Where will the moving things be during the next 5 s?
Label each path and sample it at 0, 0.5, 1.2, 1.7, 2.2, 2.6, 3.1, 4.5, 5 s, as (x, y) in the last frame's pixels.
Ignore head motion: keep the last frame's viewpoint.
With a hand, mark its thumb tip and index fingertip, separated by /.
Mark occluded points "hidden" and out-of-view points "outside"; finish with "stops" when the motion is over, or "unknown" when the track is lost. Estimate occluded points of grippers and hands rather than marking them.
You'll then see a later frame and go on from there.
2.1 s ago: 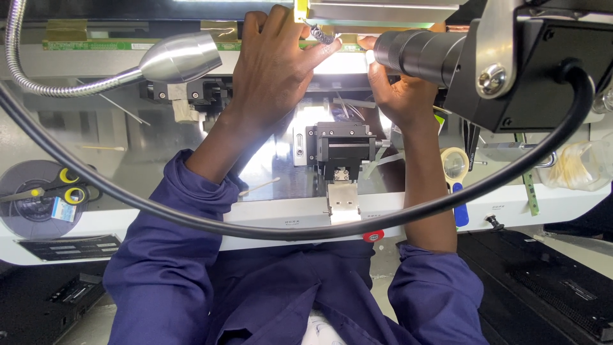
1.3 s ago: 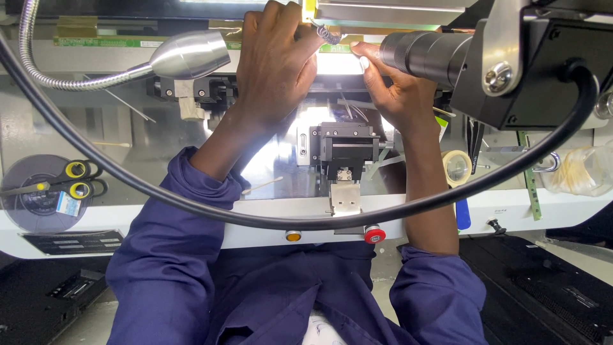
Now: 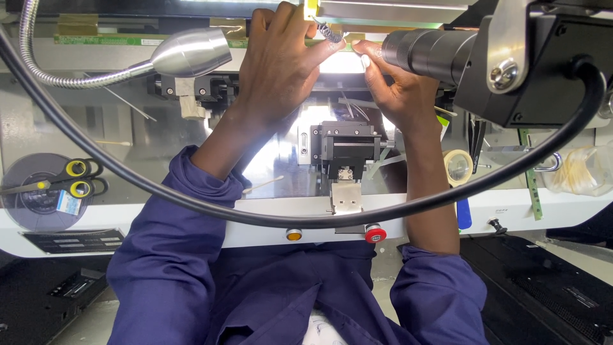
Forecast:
magnifying glass with cream rim and blue handle: (459, 177) (459, 177) (459, 177) (459, 177) (459, 177) (459, 177) (459, 177) (476, 196) (468, 188)
left hand: (308, 53)/(336, 41) (307, 52)/(336, 40) (311, 57)/(339, 38) (308, 54)/(340, 39) (311, 56)/(338, 39) (308, 53)/(331, 44) (305, 54)/(328, 47) (306, 53)/(294, 65) (305, 49)/(304, 61)
right hand: (370, 66)/(358, 49) (375, 55)/(362, 44) (377, 59)/(360, 47) (378, 59)/(362, 47) (382, 60)/(366, 46) (377, 60)/(362, 47) (378, 61)/(363, 48) (462, 191)/(472, 176) (460, 197)/(476, 194)

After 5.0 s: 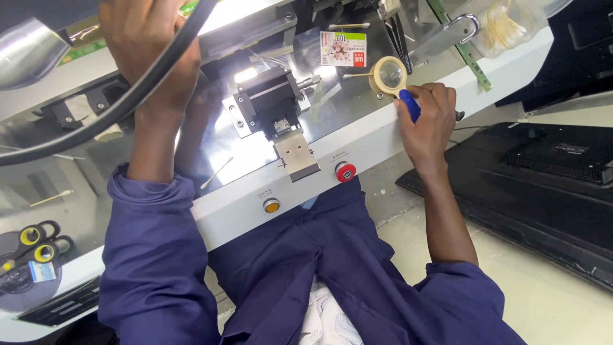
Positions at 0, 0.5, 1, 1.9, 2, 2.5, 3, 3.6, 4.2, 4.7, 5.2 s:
magnifying glass with cream rim and blue handle: (395, 82) (347, 53) outside outside outside outside outside outside stops
left hand: (168, 12)/(172, 25) (165, 15)/outside (142, 13)/outside (151, 1)/outside stops
right hand: (398, 97)/(412, 88) (364, 69)/(373, 54) (241, 5)/outside outside outside outside (245, 0)/(253, 4) outside outside stops

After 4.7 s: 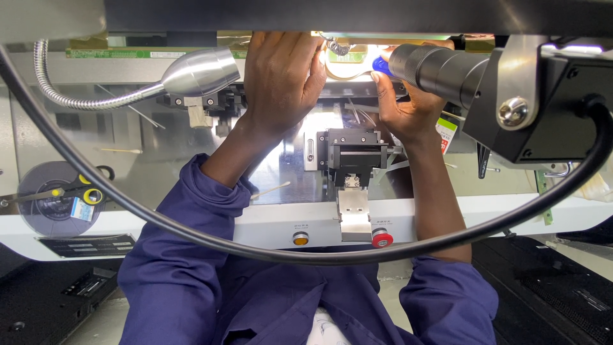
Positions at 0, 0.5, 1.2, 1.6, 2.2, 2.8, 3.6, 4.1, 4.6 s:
magnifying glass with cream rim and blue handle: (358, 60) (358, 60) (362, 59) (367, 59) (375, 60) stops
right hand: (380, 68)/(382, 61) (380, 68)/(382, 60) (382, 68)/(386, 63) (393, 70)/(405, 54) (402, 74)/(424, 51) stops

